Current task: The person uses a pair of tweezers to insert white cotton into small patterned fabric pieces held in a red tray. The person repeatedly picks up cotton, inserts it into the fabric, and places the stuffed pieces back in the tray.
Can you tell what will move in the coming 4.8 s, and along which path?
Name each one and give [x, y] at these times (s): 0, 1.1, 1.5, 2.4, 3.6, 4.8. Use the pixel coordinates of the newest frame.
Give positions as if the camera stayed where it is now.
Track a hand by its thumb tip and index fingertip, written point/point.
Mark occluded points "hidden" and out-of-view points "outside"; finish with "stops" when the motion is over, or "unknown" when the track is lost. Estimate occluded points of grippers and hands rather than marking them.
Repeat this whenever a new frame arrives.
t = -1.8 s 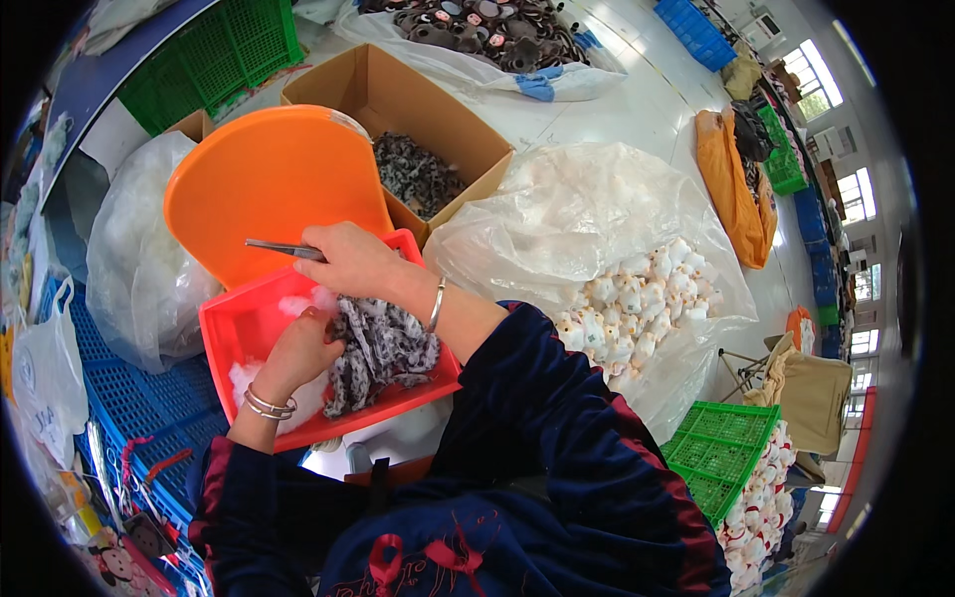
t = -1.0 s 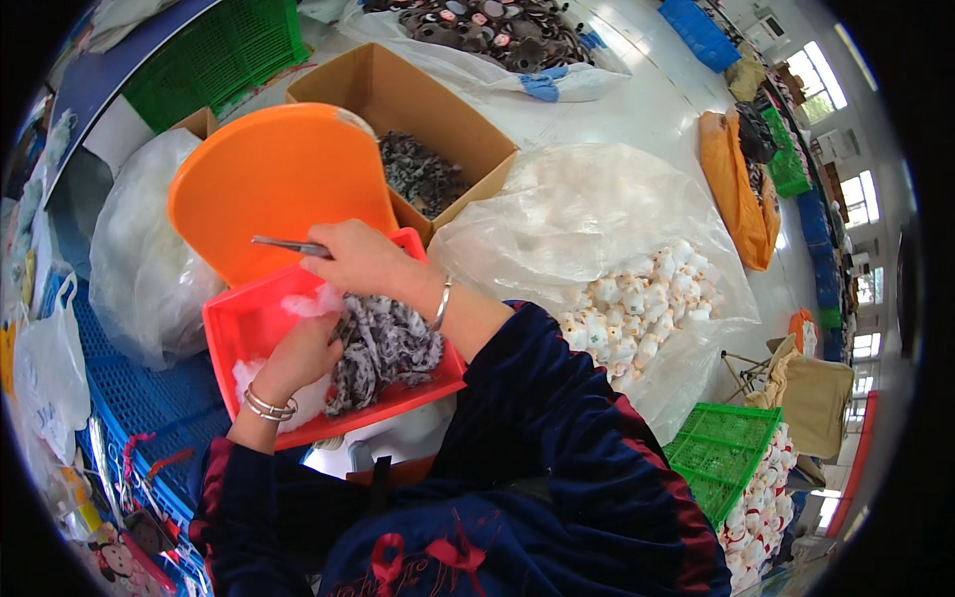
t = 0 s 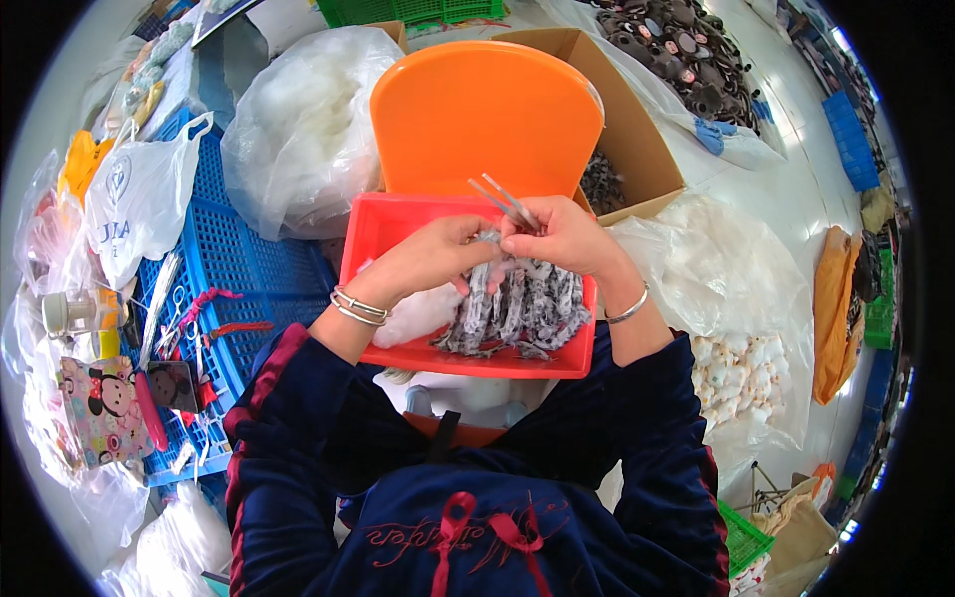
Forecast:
metal tweezers: [507, 203] [540, 210] [524, 197] [519, 171] [487, 226] [490, 225]
grey spotted fabric piece: [494, 242] [514, 239] [514, 250] [499, 219] [401, 176] [400, 173]
left hand: [500, 247]/[502, 249] [469, 270]/[474, 247] [494, 256]/[502, 235] [502, 267]/[490, 286] [427, 209]/[441, 216] [427, 220]/[422, 232]
right hand: [508, 244]/[509, 242] [542, 253]/[530, 241] [528, 240]/[516, 234] [513, 200]/[510, 214] [507, 238]/[509, 238] [511, 237]/[520, 237]

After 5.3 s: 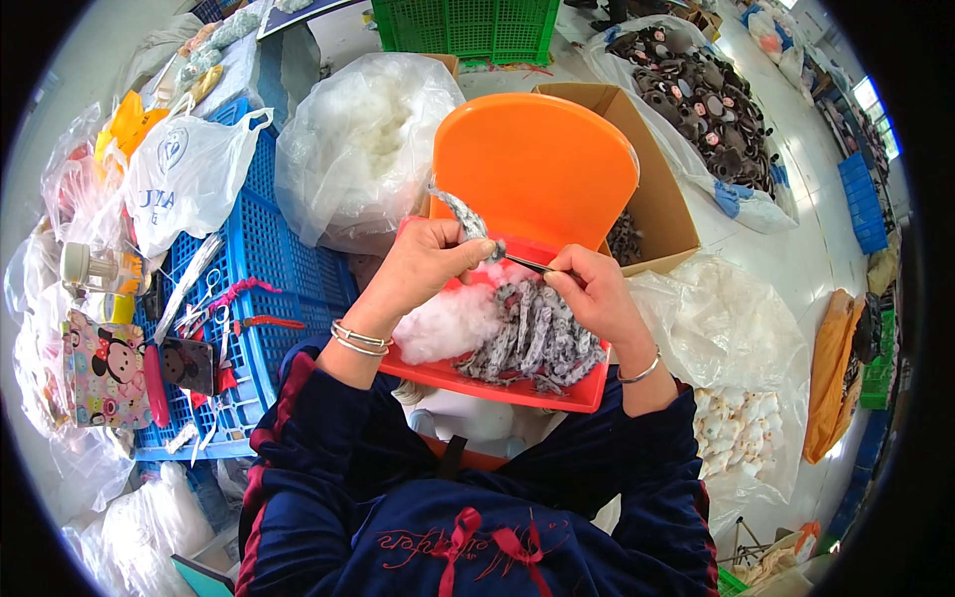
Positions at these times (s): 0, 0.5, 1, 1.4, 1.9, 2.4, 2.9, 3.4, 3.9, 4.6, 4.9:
metal tweezers: [531, 266] [531, 261] [529, 265] [525, 265] [513, 253] [517, 254] [525, 247] [530, 246] [545, 250] [547, 255] [512, 267]
grey spotted fabric piece: [467, 218] [464, 201] [464, 215] [475, 214] [472, 209] [482, 195] [482, 191] [477, 183] [487, 194] [401, 156] [402, 155]
white cotton tuft: hidden hidden hidden hidden hidden hidden hidden hidden hidden [517, 263] [486, 266]
left hand: [487, 248]/[472, 266] [482, 250]/[481, 250] [486, 246]/[476, 259] [493, 249]/[486, 264] [485, 217]/[498, 241] [500, 221]/[510, 235] [502, 214]/[516, 224] [514, 226]/[520, 243] [515, 222]/[511, 245] [438, 169]/[442, 193] [437, 166]/[442, 194]
right hand: [548, 278]/[558, 280] [547, 273]/[554, 276] [548, 277]/[557, 279] [537, 278]/[544, 281] [517, 269]/[520, 272] [525, 273]/[522, 277] [532, 264]/[530, 270] [534, 259]/[532, 264] [551, 262]/[550, 265] [557, 264]/[566, 265] [518, 274]/[529, 271]

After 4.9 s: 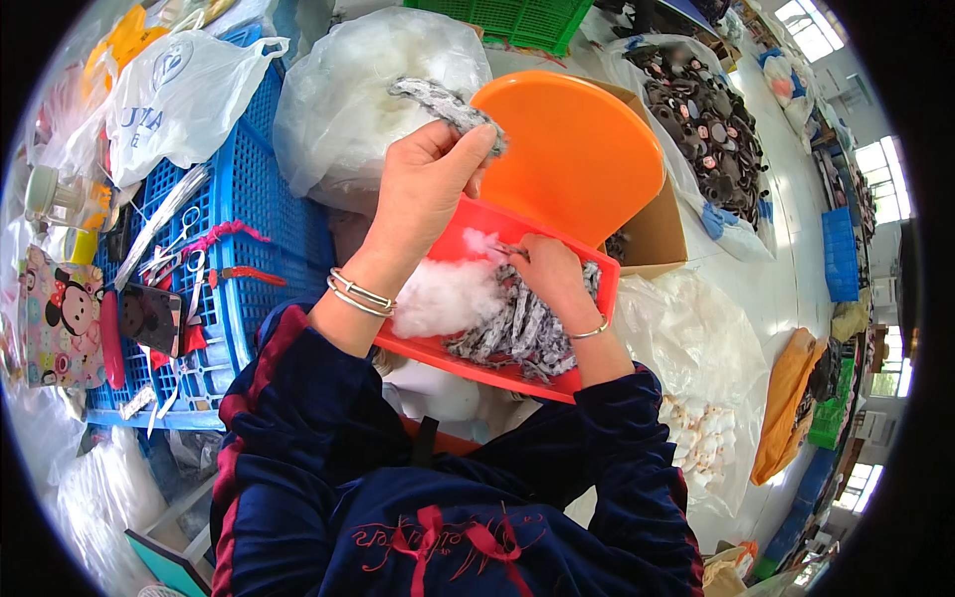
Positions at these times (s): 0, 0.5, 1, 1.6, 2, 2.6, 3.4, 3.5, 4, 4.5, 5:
metal tweezers: [512, 249] [553, 246] [547, 265] [535, 249] [531, 250] [525, 251] [565, 243] [564, 243] [566, 240] [568, 237] hidden
grey spotted fabric piece: [451, 109] [473, 131] [483, 136] [486, 143] [504, 187] [477, 168] [502, 162] [506, 161] [521, 182] [500, 167] [521, 196]
white cotton tuft: [486, 243] [527, 223] [520, 257] [519, 250] [513, 267] [486, 230] [546, 207] [547, 210] [561, 232] [545, 216] [564, 239]
left hand: [489, 129]/[485, 159] [503, 150]/[507, 172] [511, 158]/[513, 180] [510, 163]/[521, 172] [499, 177]/[520, 193] [472, 160]/[492, 174] [526, 185]/[529, 208] [530, 192]/[530, 217] [545, 221]/[539, 244] [525, 199]/[527, 218] [555, 231]/[545, 255]
right hand: [518, 257]/[528, 256] [563, 260]/[567, 264] [553, 273]/[559, 273] [555, 269]/[558, 273] [534, 268]/[533, 267] [532, 268]/[538, 250] [569, 258]/[572, 261] [569, 258]/[572, 263] [562, 259]/[561, 260] [584, 258]/[589, 249] [567, 256]/[570, 258]

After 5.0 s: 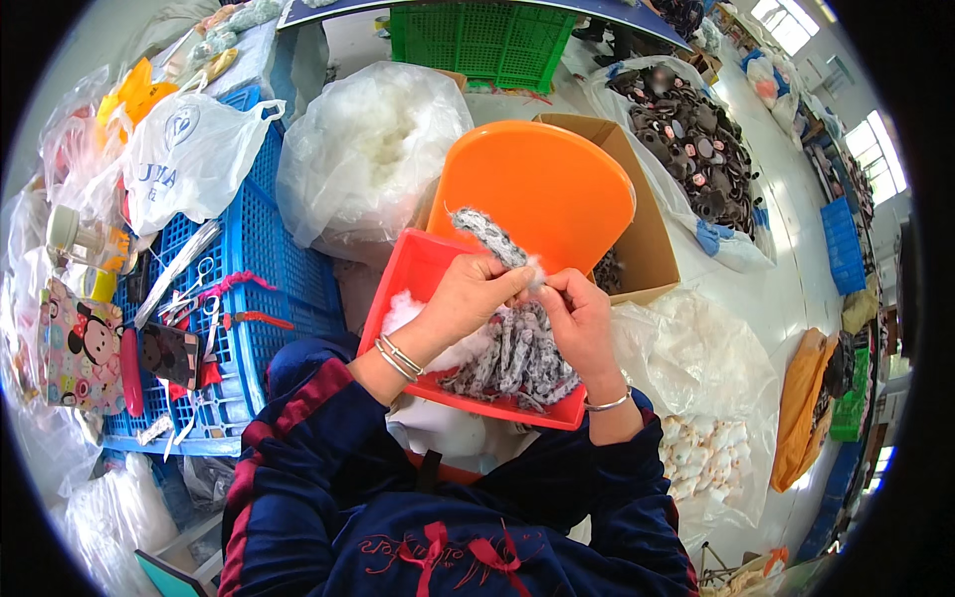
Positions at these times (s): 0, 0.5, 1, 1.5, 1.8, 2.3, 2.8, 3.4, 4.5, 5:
metal tweezers: hidden hidden hidden [574, 252] [549, 258] [572, 235] [563, 227] hidden [541, 270] [526, 278]
grey spotted fabric piece: [494, 239] [504, 251] [512, 265] [518, 279] [532, 295] [539, 292] [522, 257] [463, 205] [453, 196] [453, 201]
white cotton tuft: hidden hidden hidden hidden hidden hidden hidden [495, 301] [508, 255] [493, 261]
left hand: [527, 268]/[521, 291] [526, 269]/[522, 287] [525, 267]/[528, 278] [530, 288]/[534, 304] [536, 310]/[536, 328] [540, 309]/[534, 336] [518, 275]/[529, 300] [477, 223]/[487, 232] [469, 214]/[484, 222] [465, 215]/[483, 222]
right hand: [542, 290]/[545, 292] [536, 292]/[537, 295] [533, 294]/[535, 296] [565, 280]/[558, 282] [537, 288]/[531, 292] [556, 266]/[552, 272] [563, 258]/[559, 266] [537, 304]/[545, 299] [551, 291]/[555, 289] [544, 299]/[551, 298]

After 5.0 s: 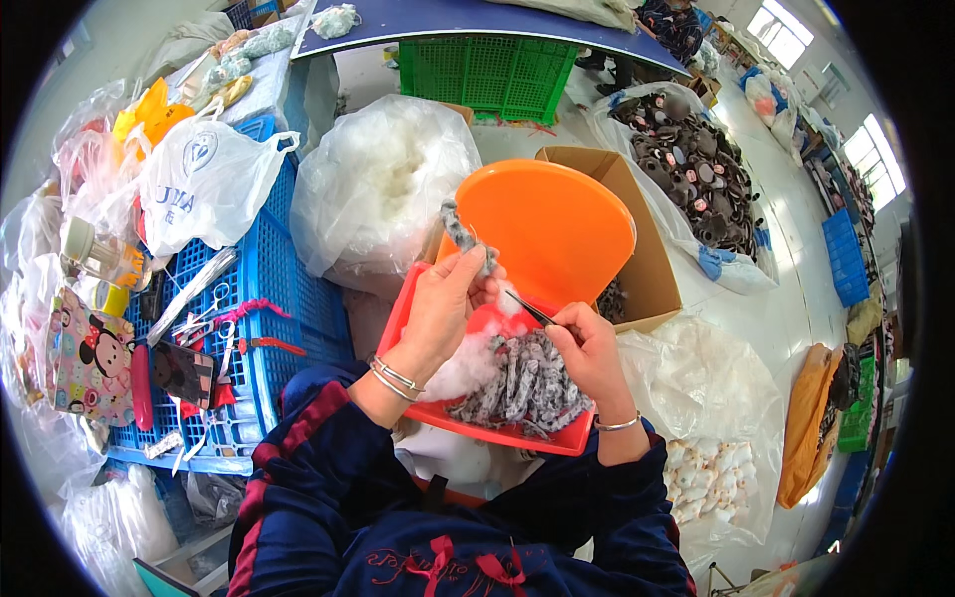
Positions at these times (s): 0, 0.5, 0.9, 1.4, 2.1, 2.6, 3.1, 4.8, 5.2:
metal tweezers: [533, 310] [534, 310] [532, 314] [532, 306] [529, 309] [612, 282] [560, 284] [754, 288] [577, 288]
grey spotted fabric piece: [464, 237] [475, 241] [485, 254] [471, 241] [483, 250] [508, 255] [550, 311] [693, 259] hidden
white cotton tuft: [501, 294] [510, 292] [520, 298] [502, 282] [517, 288] [520, 307] [532, 366] hidden hidden
left hand: [476, 251]/[493, 257] [489, 261]/[508, 266] [503, 277]/[516, 281] [489, 258]/[502, 265] [500, 272]/[512, 275] [517, 288]/[524, 299] [545, 338]/[547, 356] [512, 291]/[517, 298] [496, 319]/[483, 315]
right hand: [550, 330]/[557, 329] [541, 323]/[548, 324] [536, 325]/[541, 327] [547, 323]/[554, 323] [538, 324]/[544, 326] [584, 308]/[582, 316] [542, 312]/[540, 318] [704, 274]/[705, 266] [594, 307]/[590, 315]

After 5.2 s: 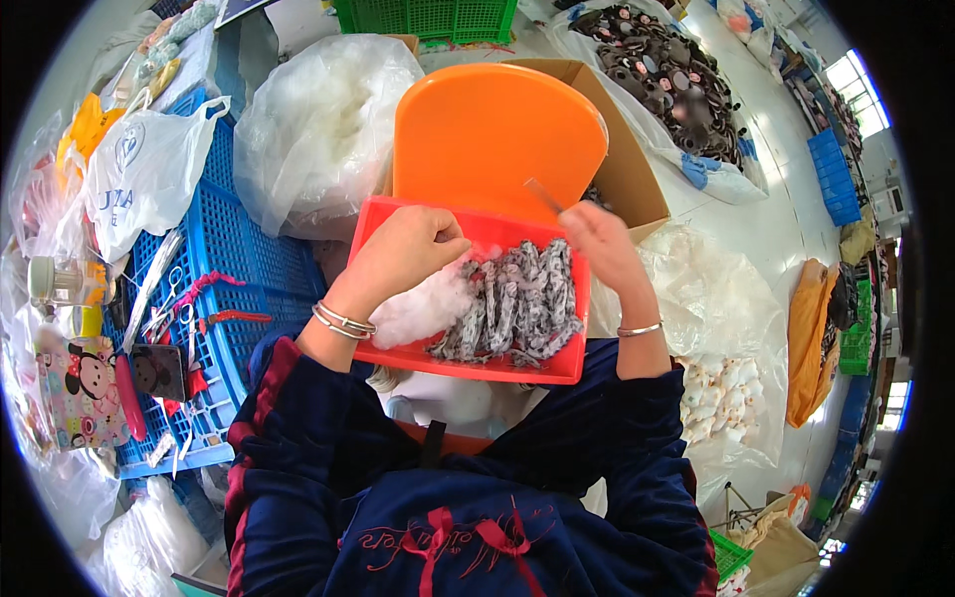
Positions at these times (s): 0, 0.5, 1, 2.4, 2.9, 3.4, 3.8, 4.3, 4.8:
metal tweezers: [548, 199] [504, 277] [506, 272] [544, 241] [550, 243] [529, 265] [516, 228] [510, 262] [510, 237]
grey spotted fabric piece: hidden hidden hidden hidden hidden hidden hidden [483, 271] [494, 249]
left hand: [459, 243]/[445, 241] [445, 233]/[436, 221] [448, 236]/[439, 224] [482, 211]/[502, 239] [472, 240]/[460, 252] [498, 264]/[502, 258] [469, 288]/[475, 281] [455, 305]/[447, 304] [479, 304]/[468, 305]
right hand: [570, 217]/[566, 227] [524, 279]/[535, 275] [527, 274]/[538, 272] [570, 255]/[572, 258] [557, 259]/[560, 251] [556, 276]/[557, 281] [521, 248]/[531, 245] [524, 277]/[531, 272] [514, 266]/[524, 263]

